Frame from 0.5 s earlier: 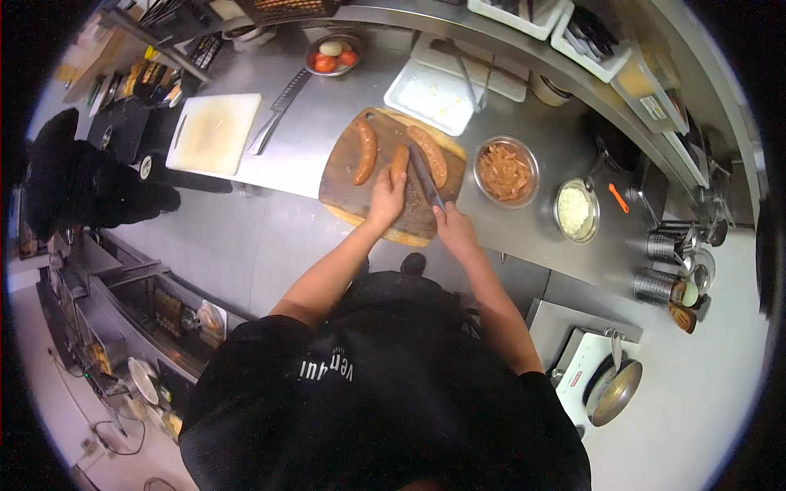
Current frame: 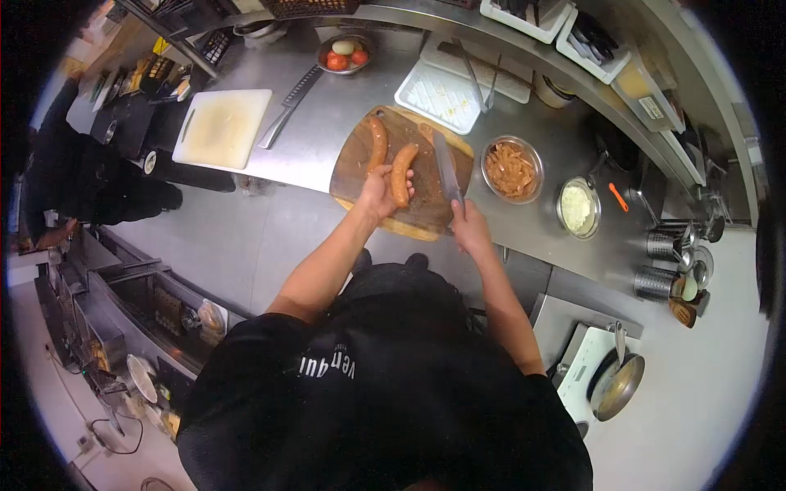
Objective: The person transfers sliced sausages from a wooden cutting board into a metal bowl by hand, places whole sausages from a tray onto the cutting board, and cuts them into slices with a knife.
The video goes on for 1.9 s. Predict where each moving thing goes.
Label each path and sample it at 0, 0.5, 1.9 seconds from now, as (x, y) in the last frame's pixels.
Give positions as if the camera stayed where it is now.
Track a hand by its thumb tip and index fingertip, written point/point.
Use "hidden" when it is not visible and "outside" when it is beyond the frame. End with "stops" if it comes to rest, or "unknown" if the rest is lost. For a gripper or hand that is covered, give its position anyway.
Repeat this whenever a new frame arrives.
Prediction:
kitchen knife: (447, 172) (436, 176) (422, 169)
whole sausage: (400, 173) (418, 172) (416, 172)
left hand: (394, 167)/(410, 165) (417, 170)/(412, 165) (420, 169)/(405, 146)
right hand: (456, 200)/(460, 210) (442, 200)/(449, 206) (428, 199)/(436, 203)

